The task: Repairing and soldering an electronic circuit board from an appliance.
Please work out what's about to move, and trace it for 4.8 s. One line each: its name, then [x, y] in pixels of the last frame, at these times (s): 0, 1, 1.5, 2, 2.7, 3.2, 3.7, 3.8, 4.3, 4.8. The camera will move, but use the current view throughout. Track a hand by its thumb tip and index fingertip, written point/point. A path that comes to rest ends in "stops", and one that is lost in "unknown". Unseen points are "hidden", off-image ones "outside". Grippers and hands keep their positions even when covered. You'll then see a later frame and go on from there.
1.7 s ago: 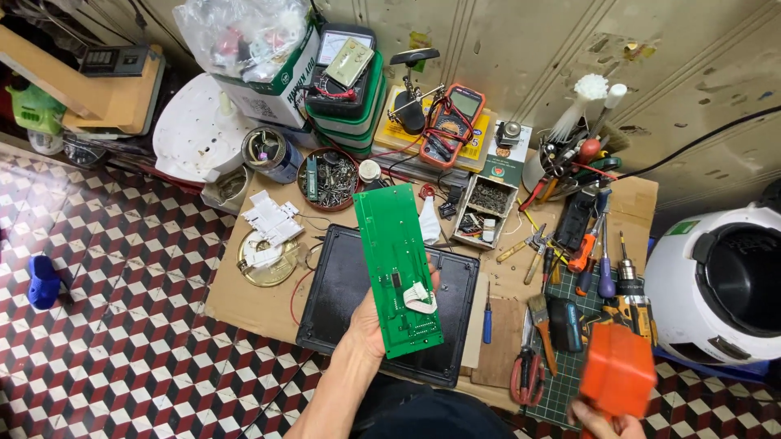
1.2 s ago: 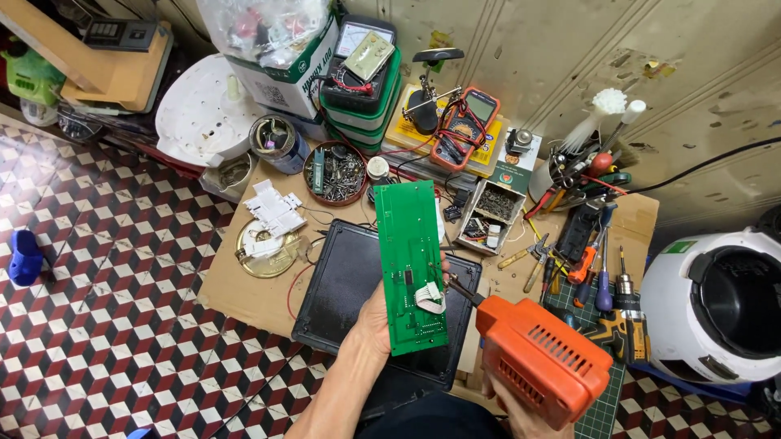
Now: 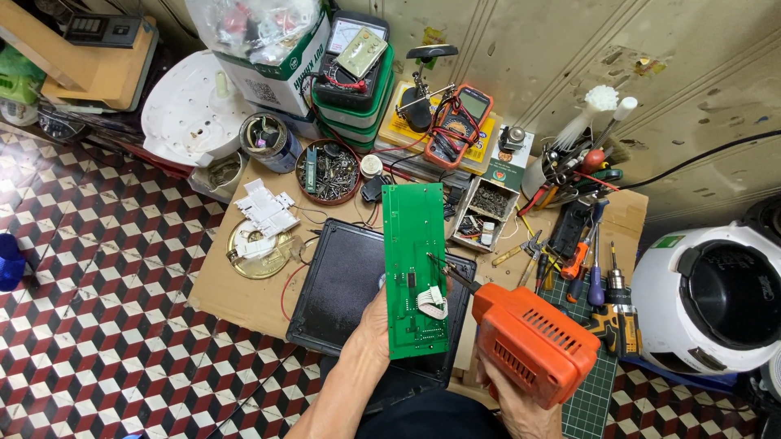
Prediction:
green and tan circuit board: [415, 271] [419, 270] [418, 271] [417, 272] [420, 271] [424, 272] [425, 273] [426, 274] [423, 272] [391, 277]
orange soldering gun: [532, 344] [533, 344] [534, 345] [535, 344] [536, 341] [540, 341] [541, 340] [541, 340] [588, 385] [517, 368]
left hand: [412, 265]/[429, 263] [421, 264]/[433, 265] [417, 266]/[433, 267] [418, 265]/[431, 267] [423, 266]/[435, 269] [421, 267]/[434, 271] [421, 268]/[438, 270] [420, 269]/[438, 274] [423, 259]/[447, 258] [396, 267]/[412, 258]
right hand: [489, 365]/[494, 336] [493, 361]/[494, 342] [488, 359]/[493, 341] [488, 364]/[491, 342] [491, 357]/[496, 339] [493, 357]/[498, 338] [493, 355]/[499, 335] [493, 357]/[500, 336] [535, 365]/[562, 343] [524, 393]/[556, 371]

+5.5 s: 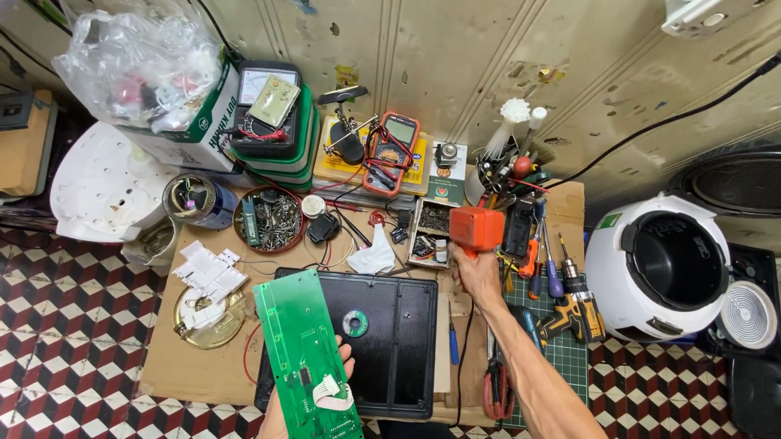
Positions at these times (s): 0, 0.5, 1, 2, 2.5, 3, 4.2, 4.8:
green and tan circuit board: [307, 361] [308, 355] [322, 343] [405, 337] [420, 326] [518, 287] [494, 282] [502, 288]
orange soldering gun: [476, 229] [474, 227] [488, 314] [503, 373] stops
small metal coil spring: hidden hidden hidden hidden hidden [436, 318] [456, 350] [442, 338]
left hand: [300, 352]/[323, 334] [304, 347]/[326, 331] [314, 335]/[336, 321] [395, 313]/[415, 299] [396, 298]/[408, 291] [430, 333]/[436, 314] [470, 360]/[447, 350] [445, 351]/[434, 347]
right hand: [451, 247]/[454, 258] [449, 243]/[451, 259] [479, 324]/[507, 315] [437, 386]/[456, 343] [409, 398]/[434, 324] [551, 340]/[483, 278] [532, 324]/[471, 277] [527, 332]/[471, 279]

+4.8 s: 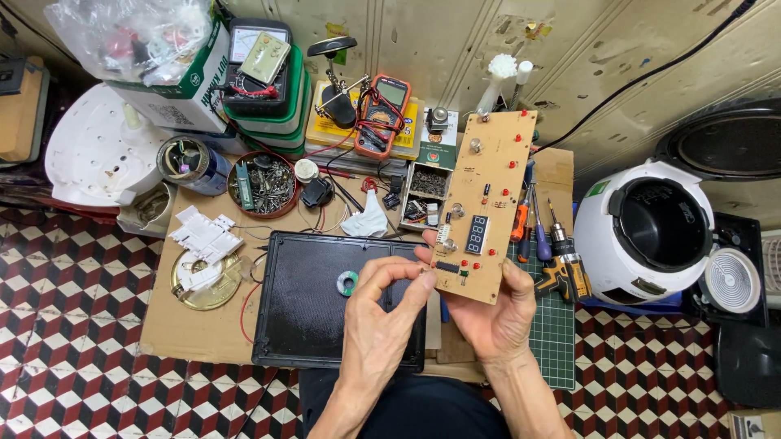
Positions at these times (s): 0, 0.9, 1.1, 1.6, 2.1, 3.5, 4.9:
green and tan circuit board: [483, 207] [502, 197] [498, 200] [458, 255] [454, 264] [448, 290] [448, 290]
small metal coil spring: [428, 270] [425, 271] [398, 261] [344, 296] [329, 312] [196, 350] [160, 321]
left hand: [430, 280]/[420, 280] [422, 282]/[428, 271] [391, 271]/[395, 262] [334, 300]/[337, 295] [328, 319]/[324, 310] [176, 373]/[173, 349] [145, 331]/[142, 317]
right hand: [509, 261]/[458, 221] [482, 269]/[473, 212] [507, 266]/[477, 216] [475, 274]/[447, 265] [470, 281]/[443, 271] [218, 349]/[223, 332] [188, 311]/[182, 313]

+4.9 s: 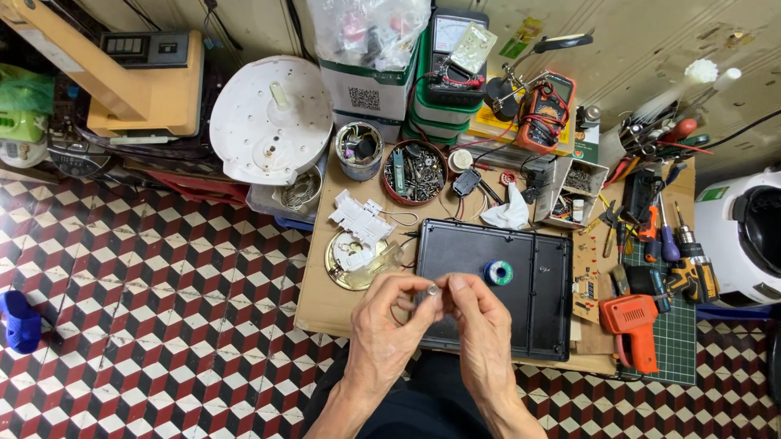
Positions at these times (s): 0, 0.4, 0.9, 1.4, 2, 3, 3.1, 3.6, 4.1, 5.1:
small metal coil spring: [433, 291] [424, 285] [440, 290] [451, 292] [458, 299] [453, 305] [450, 307] [469, 303] [585, 297] [578, 279]
left hand: [435, 299]/[426, 286] [423, 296]/[422, 275] [432, 306]/[431, 277] [442, 303]/[445, 288] [448, 309]/[453, 295] [443, 314]/[448, 298] [440, 316]/[443, 303] [464, 310]/[463, 299] [577, 308]/[575, 292] [573, 292]/[572, 274]
right hand: [456, 283]/[437, 286] [441, 297]/[441, 273] [454, 300]/[453, 278] [469, 311]/[466, 282] [466, 315]/[463, 296] [460, 320]/[458, 299] [456, 321]/[453, 302] [525, 348]/[516, 341] [607, 327]/[600, 292] [589, 293]/[580, 275]

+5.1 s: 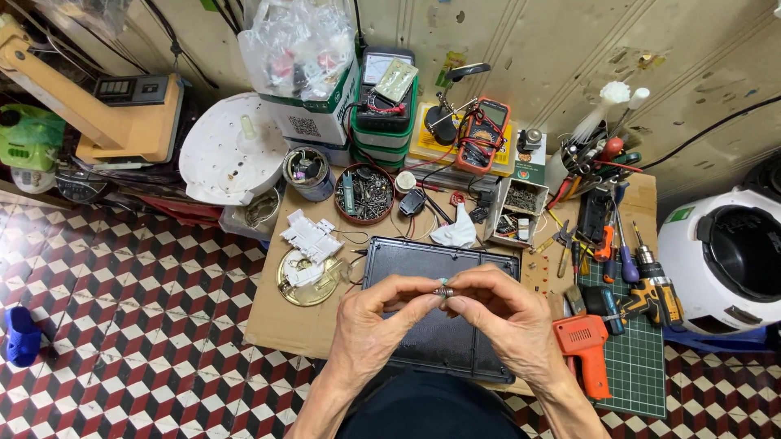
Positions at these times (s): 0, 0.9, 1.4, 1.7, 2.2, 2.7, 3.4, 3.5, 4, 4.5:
small metal coil spring: [444, 291] [445, 303] [440, 298] [440, 301] [439, 304] [439, 303] [430, 309] [430, 310] [436, 313] [429, 311]
left hand: [433, 303]/[436, 286] [431, 315]/[432, 298] [427, 311]/[430, 295] [422, 313]/[425, 297] [414, 315]/[416, 302] [417, 313]/[416, 299] [408, 317]/[405, 306] [406, 320]/[404, 309] [407, 320]/[405, 312] [417, 318]/[414, 306]
right hand: [458, 305]/[452, 288] [461, 308]/[454, 294] [451, 312]/[445, 292] [458, 311]/[449, 295] [465, 310]/[461, 298] [465, 310]/[462, 296] [456, 313]/[454, 301] [457, 314]/[455, 304] [468, 316]/[469, 309] [449, 321]/[446, 309]

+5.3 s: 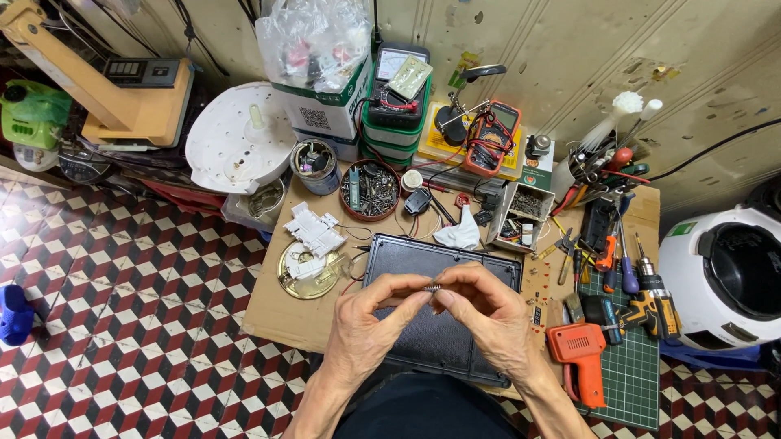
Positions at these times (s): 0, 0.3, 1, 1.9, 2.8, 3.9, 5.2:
small metal coil spring: [432, 288] [430, 286] [433, 287] [435, 291] [440, 295] [442, 297] [443, 263]
left hand: [424, 301]/[425, 284] [419, 299]/[420, 283] [426, 302]/[426, 278] [419, 299]/[423, 287] [423, 293]/[428, 292] [426, 298]/[430, 293] [434, 272]/[430, 258]
right hand: [444, 300]/[440, 282] [459, 292]/[450, 269] [445, 300]/[440, 284] [452, 304]/[447, 289] [444, 307]/[439, 291] [453, 309]/[451, 296] [472, 264]/[461, 252]

